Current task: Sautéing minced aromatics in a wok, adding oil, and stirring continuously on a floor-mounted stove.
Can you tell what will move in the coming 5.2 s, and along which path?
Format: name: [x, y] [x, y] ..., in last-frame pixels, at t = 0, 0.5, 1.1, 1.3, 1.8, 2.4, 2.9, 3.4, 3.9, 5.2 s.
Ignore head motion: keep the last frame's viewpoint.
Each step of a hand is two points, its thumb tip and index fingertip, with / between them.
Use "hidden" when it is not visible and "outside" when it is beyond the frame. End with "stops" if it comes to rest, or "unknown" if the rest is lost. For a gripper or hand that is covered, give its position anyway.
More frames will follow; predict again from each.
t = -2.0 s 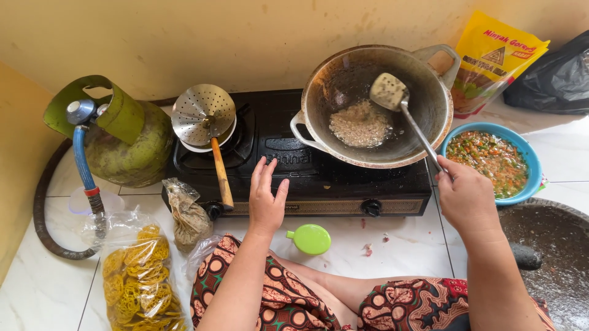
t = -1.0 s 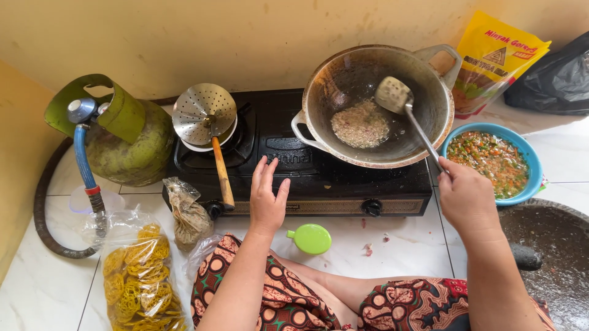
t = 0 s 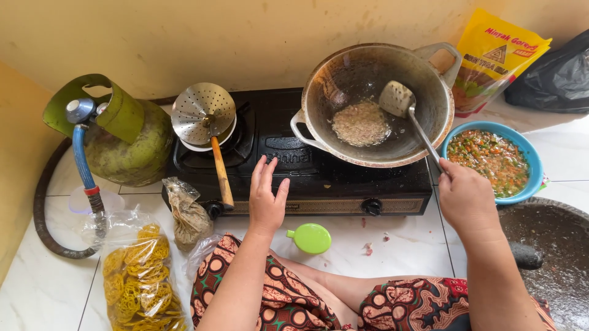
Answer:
metal slotted spatula: [413, 119] [405, 115] [390, 130] [400, 111] [402, 113] [415, 117] [416, 114] [414, 111] [415, 109] [397, 120]
left hand: [287, 181]/[276, 161] [290, 178]/[279, 157] [280, 154]/[271, 133] [278, 155]/[267, 137] [280, 160]/[268, 141] stops

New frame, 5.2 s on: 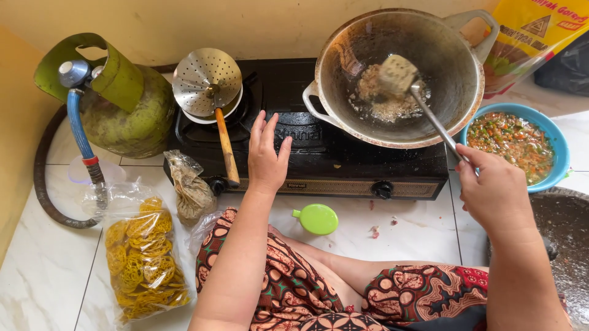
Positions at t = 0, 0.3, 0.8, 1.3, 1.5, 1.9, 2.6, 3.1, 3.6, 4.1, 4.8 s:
metal slotted spatula: [420, 99] [407, 111] [410, 106] [423, 109] [404, 112] [418, 104] [407, 109] [400, 104] [402, 101] [416, 96] [406, 111]
right hand: [462, 166]/[458, 151] [452, 170]/[449, 156] [446, 166]/[444, 151] [467, 169]/[464, 156] [459, 179]/[451, 162] [459, 173]/[454, 154] [447, 169]/[443, 152] [451, 169]/[443, 153] [451, 164]/[441, 147] [464, 165]/[457, 148] [451, 173]/[444, 160]

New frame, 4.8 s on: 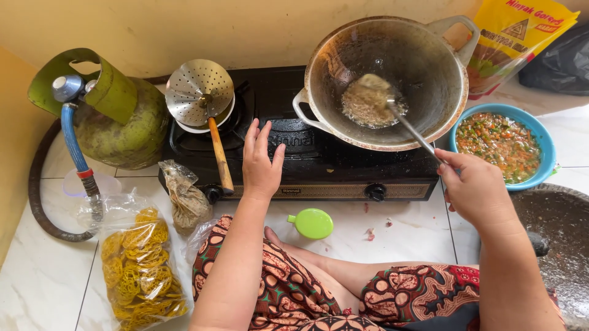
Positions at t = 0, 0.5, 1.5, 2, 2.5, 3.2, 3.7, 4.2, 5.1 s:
metal slotted spatula: [397, 112] [391, 110] [395, 103] [405, 96] [444, 118] [420, 121] [409, 115] [409, 107] [396, 99]
right hand: [443, 171]/[435, 159] [443, 170]/[436, 156] [447, 162]/[437, 148] [454, 154]/[446, 138] [469, 149]/[462, 132] [458, 160]/[450, 145] [456, 158]/[446, 145] [456, 155]/[447, 140] [452, 156]/[442, 139]

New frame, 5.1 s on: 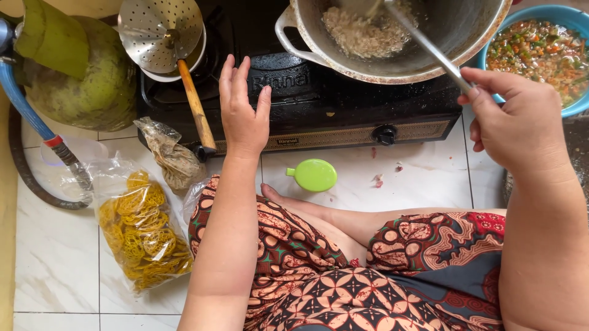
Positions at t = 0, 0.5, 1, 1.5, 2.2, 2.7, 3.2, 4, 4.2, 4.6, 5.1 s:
metal slotted spatula: [405, 23] [435, 21] outside [430, 40] [445, 23] [442, 21] [436, 50] [419, 35] [415, 57] [433, 40] [432, 25]
right hand: [476, 95]/[464, 74] [485, 86]/[476, 68] [492, 85]/[487, 64] [485, 79]/[484, 57] [460, 86]/[464, 64] [451, 96]/[455, 71] [470, 111]/[467, 89] [440, 105]/[440, 82] [438, 122]/[436, 99] [447, 105]/[445, 91] [434, 106]/[436, 85]

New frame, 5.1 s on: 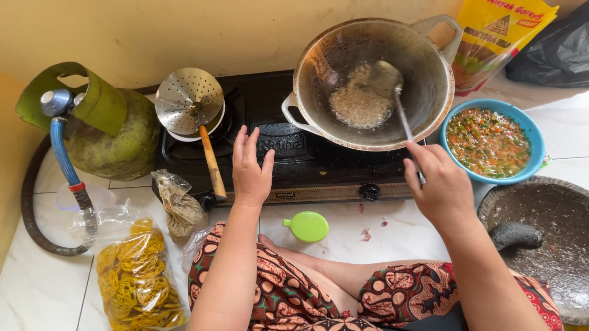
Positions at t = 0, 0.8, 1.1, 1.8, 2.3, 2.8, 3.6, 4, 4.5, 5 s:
metal slotted spatula: [399, 104] [376, 118] [393, 126] [369, 115] [370, 113] [370, 117] [400, 119] [401, 116] [400, 116] [386, 120]
right hand: [407, 162]/[407, 146] [408, 159]/[400, 149] [411, 164]/[406, 153] [400, 162]/[391, 150] [402, 159]/[397, 146] [415, 156]/[407, 144] [420, 159]/[417, 146] [416, 156]/[413, 143] [418, 157]/[414, 146] [407, 166]/[401, 152]

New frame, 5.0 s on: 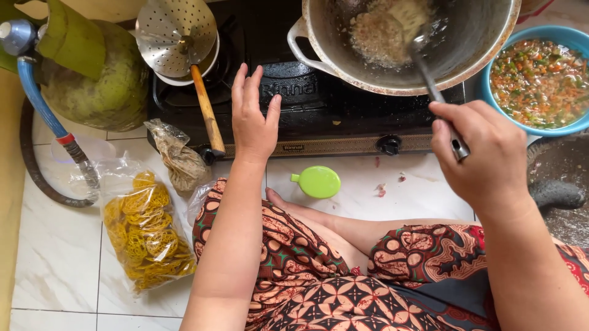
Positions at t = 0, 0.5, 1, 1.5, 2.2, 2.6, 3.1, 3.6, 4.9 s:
metal slotted spatula: [421, 62] [414, 48] [420, 40] [429, 48] [425, 40] [447, 34] [451, 27] stops
right hand: [442, 121]/[436, 104] [449, 114]/[443, 95] [468, 101]/[462, 83] [458, 102]/[454, 85] [455, 96]/[450, 81] [468, 98]/[465, 80] [477, 101]/[476, 82] [485, 96]/[480, 79] [482, 94]/[479, 78]

